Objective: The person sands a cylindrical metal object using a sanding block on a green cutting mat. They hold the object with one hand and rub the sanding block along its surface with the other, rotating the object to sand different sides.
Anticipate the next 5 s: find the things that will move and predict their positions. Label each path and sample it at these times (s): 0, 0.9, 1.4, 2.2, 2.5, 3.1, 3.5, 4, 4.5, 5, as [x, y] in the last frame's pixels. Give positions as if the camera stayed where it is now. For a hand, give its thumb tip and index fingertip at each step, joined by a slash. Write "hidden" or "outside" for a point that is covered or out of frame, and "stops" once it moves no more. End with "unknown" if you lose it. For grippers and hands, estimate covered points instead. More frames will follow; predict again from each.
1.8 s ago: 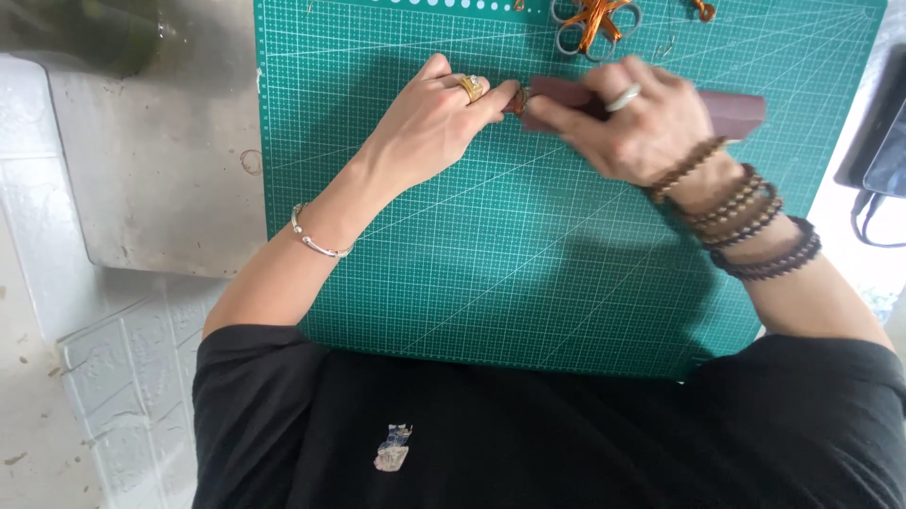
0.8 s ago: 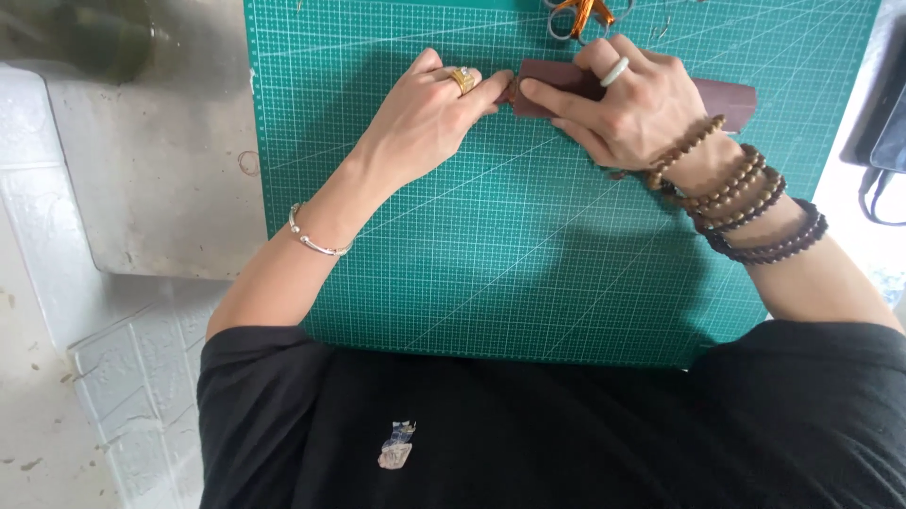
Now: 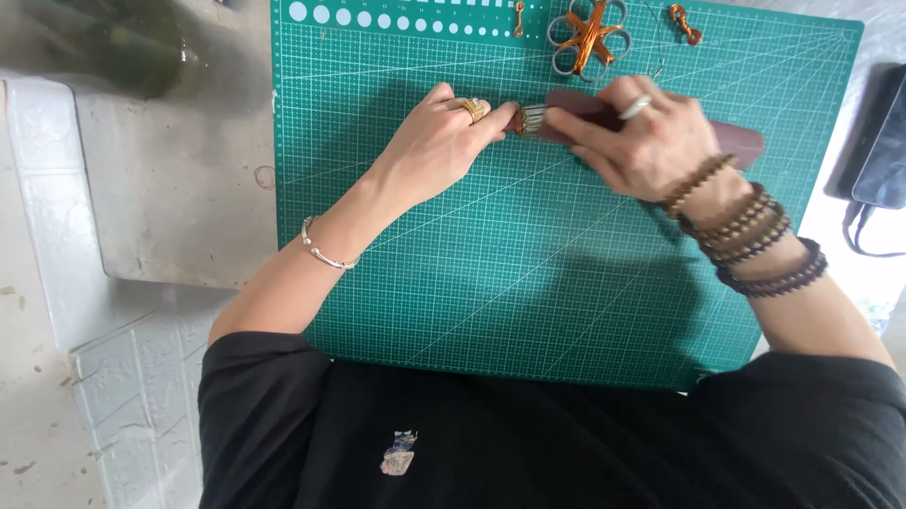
cylindrical metal motor rotor: [534, 119] [535, 121] [522, 123] [550, 117] [549, 124] [556, 138] [549, 144] [566, 156] [575, 166] [570, 162]
maroon sanding block: [653, 131] [660, 129] [645, 131] [737, 192] [724, 209] [618, 177] [625, 166] [705, 134] [704, 195] [631, 217]
left hand: [496, 127]/[509, 108] [495, 128]/[511, 114] [490, 121]/[514, 111] [505, 126]/[501, 120] [518, 152]/[496, 158] [530, 178]/[507, 185] [528, 182]/[508, 178] [528, 183]/[518, 182] [543, 199]/[522, 194] [536, 197]/[516, 207]
right hand: [573, 144]/[552, 109] [575, 140]/[556, 110] [560, 153]/[534, 120] [675, 166]/[674, 122] [661, 184]/[673, 134] [555, 161]/[545, 120] [594, 137]/[555, 103] [686, 115]/[701, 60] [671, 182]/[698, 125] [580, 191]/[569, 154]

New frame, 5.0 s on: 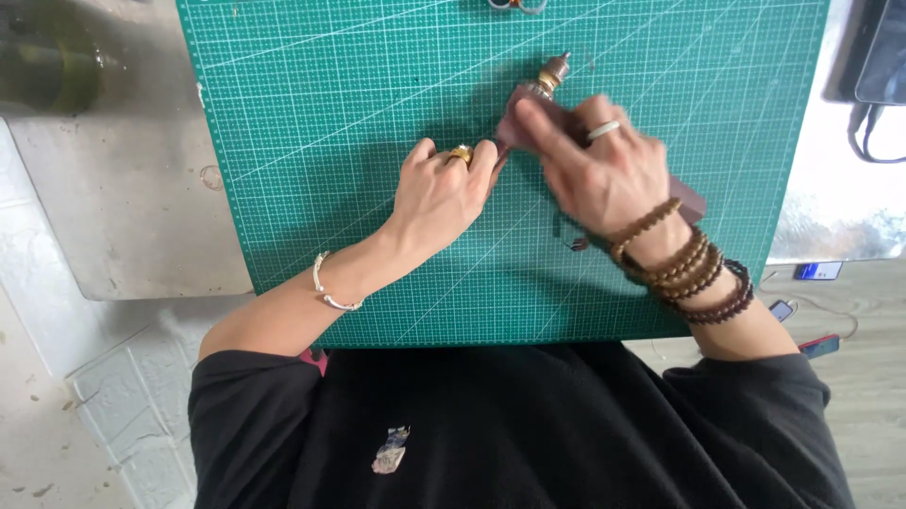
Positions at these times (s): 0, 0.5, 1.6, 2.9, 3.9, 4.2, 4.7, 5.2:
maroon sanding block: [602, 161] [620, 129] [610, 153] [591, 153] [582, 169] [584, 168] [585, 169] [593, 152]
left hand: [496, 156]/[479, 170] [503, 156]/[483, 166] [516, 163]/[480, 178] [509, 160]/[471, 186] [506, 160]/[474, 182] [505, 163]/[473, 185] [509, 163]/[471, 187] [511, 163]/[475, 180]
right hand: [544, 141]/[524, 102] [588, 104]/[569, 61] [579, 127]/[549, 78] [554, 110]/[529, 75] [542, 158]/[513, 110] [548, 146]/[515, 109] [547, 140]/[515, 99] [559, 126]/[531, 79]

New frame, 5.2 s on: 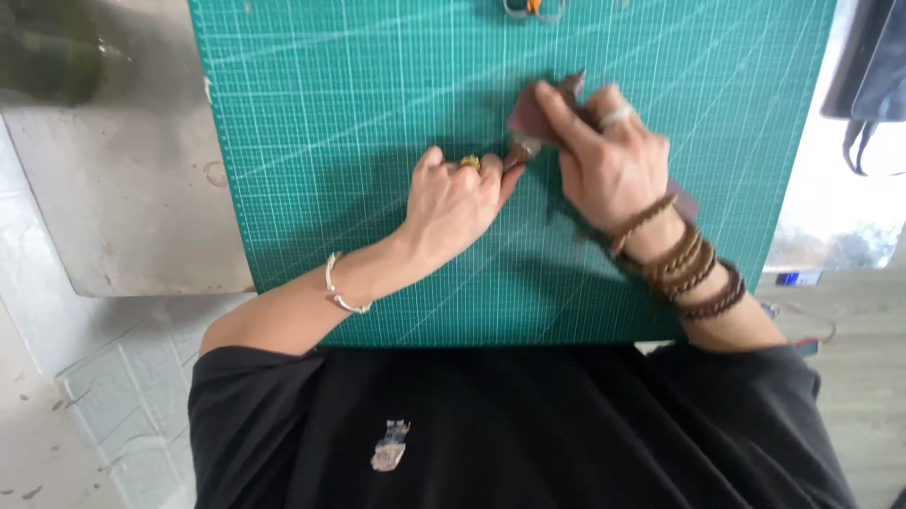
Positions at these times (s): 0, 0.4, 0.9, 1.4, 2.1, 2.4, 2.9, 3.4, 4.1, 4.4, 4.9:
cylindrical metal motor rotor: [538, 127] [543, 117] [546, 121] [547, 120] [548, 122] [548, 125] [552, 116] [510, 101] [518, 94] [516, 101] [519, 91]
maroon sanding block: [604, 160] [585, 182] [596, 177] [591, 183] [594, 182] [589, 190] [596, 176] [638, 145] [595, 144] [575, 166] [572, 162]
left hand: [522, 168]/[484, 184] [516, 172]/[483, 192] [519, 173]/[488, 188] [519, 174]/[486, 188] [521, 174]/[486, 191] [518, 178]/[486, 198] [521, 170]/[488, 185] [499, 148]/[470, 156] [490, 148]/[471, 165] [488, 158]/[469, 175] [480, 150]/[467, 168]
right hand: [571, 133]/[546, 85] [546, 171]/[512, 129] [556, 156]/[526, 116] [554, 161]/[522, 123] [562, 151]/[533, 108] [547, 185]/[520, 138] [552, 171]/[526, 118] [608, 141]/[616, 56] [537, 142]/[505, 98] [523, 158]/[491, 117] [526, 153]/[492, 109]

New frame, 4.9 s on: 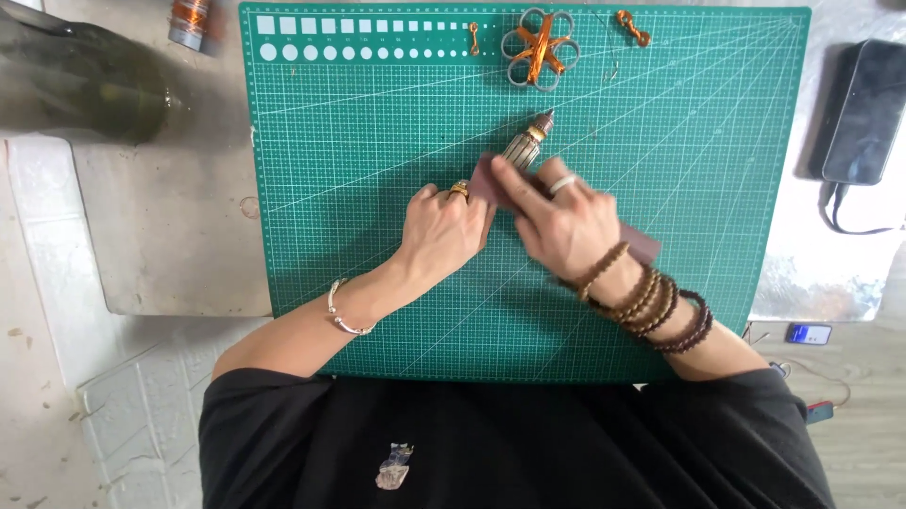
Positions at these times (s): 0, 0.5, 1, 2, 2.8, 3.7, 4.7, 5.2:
cylindrical metal motor rotor: [520, 153] [518, 158] [515, 163] [520, 161] [455, 130] [462, 133] [468, 137] [474, 139]
maroon sanding block: [565, 213] [564, 214] [568, 211] [627, 169] [653, 176] [626, 174] [532, 167] [550, 171]
left hand: [484, 200]/[473, 215] [497, 200]/[476, 214] [500, 200]/[478, 212] [494, 191]/[477, 187] [419, 150]/[408, 175] [443, 168]/[424, 172] [458, 177]/[439, 192] [461, 184]/[439, 198]
right hand: [525, 205]/[496, 166] [525, 197]/[497, 159] [529, 189]/[503, 149] [600, 164]/[600, 102] [626, 167]/[634, 130] [608, 159]/[597, 118] [488, 142]/[465, 115] [484, 173]/[474, 131]

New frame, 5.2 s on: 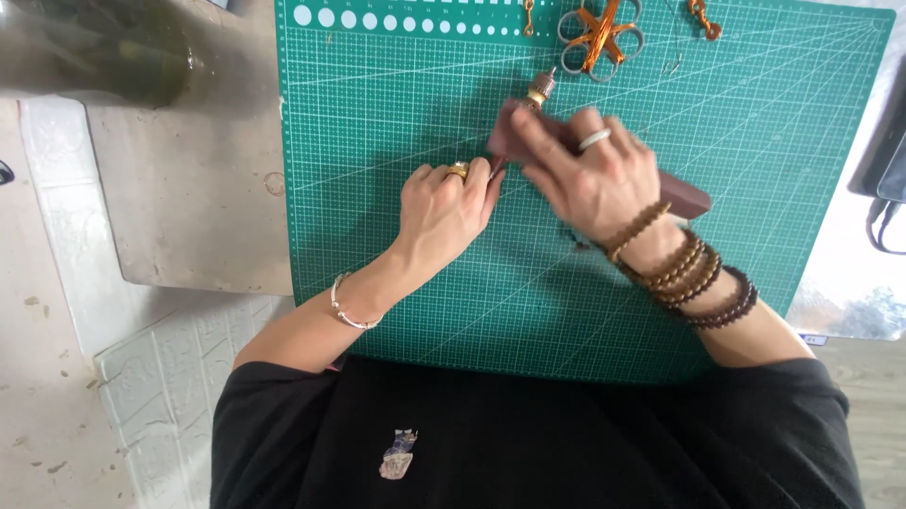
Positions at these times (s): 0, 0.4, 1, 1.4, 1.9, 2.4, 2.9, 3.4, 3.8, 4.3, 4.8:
maroon sanding block: [599, 165] [596, 164] [580, 188] [599, 159] [585, 174] [585, 176] [593, 161] [596, 156] [595, 162] [588, 175] [596, 157]
right hand: [526, 162]/[520, 115] [526, 157]/[526, 104] [512, 181]/[497, 140] [534, 148]/[519, 108] [519, 169]/[501, 128] [518, 170]/[502, 131] [525, 149]/[520, 105] [531, 143]/[523, 102] [527, 148]/[519, 99] [517, 170]/[505, 127] [527, 146]/[524, 99]

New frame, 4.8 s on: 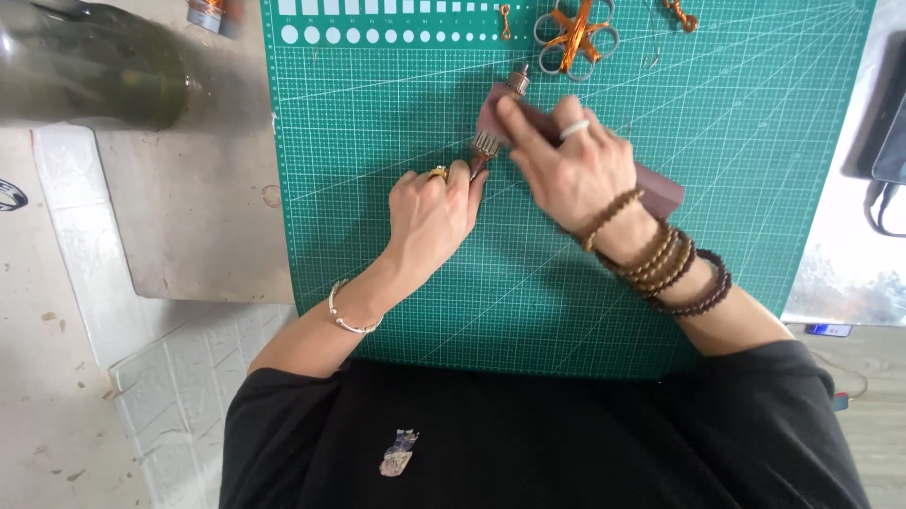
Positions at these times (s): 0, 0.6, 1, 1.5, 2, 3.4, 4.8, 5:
maroon sanding block: [582, 154] [566, 165] [560, 181] [564, 165] [575, 150] [580, 159] [557, 173] [562, 159]
left hand: [484, 171]/[459, 191] [484, 170]/[459, 188] [473, 177]/[457, 196] [482, 171]/[457, 197] [482, 173]/[454, 196] [481, 172]/[453, 194] [476, 155]/[451, 171] [479, 158]/[452, 175]
right hand: [515, 147]/[508, 100] [501, 164]/[478, 125] [493, 181]/[476, 150] [501, 165]/[482, 127] [512, 145]/[495, 103] [519, 153]/[501, 115] [497, 168]/[482, 124] [503, 148]/[490, 106]

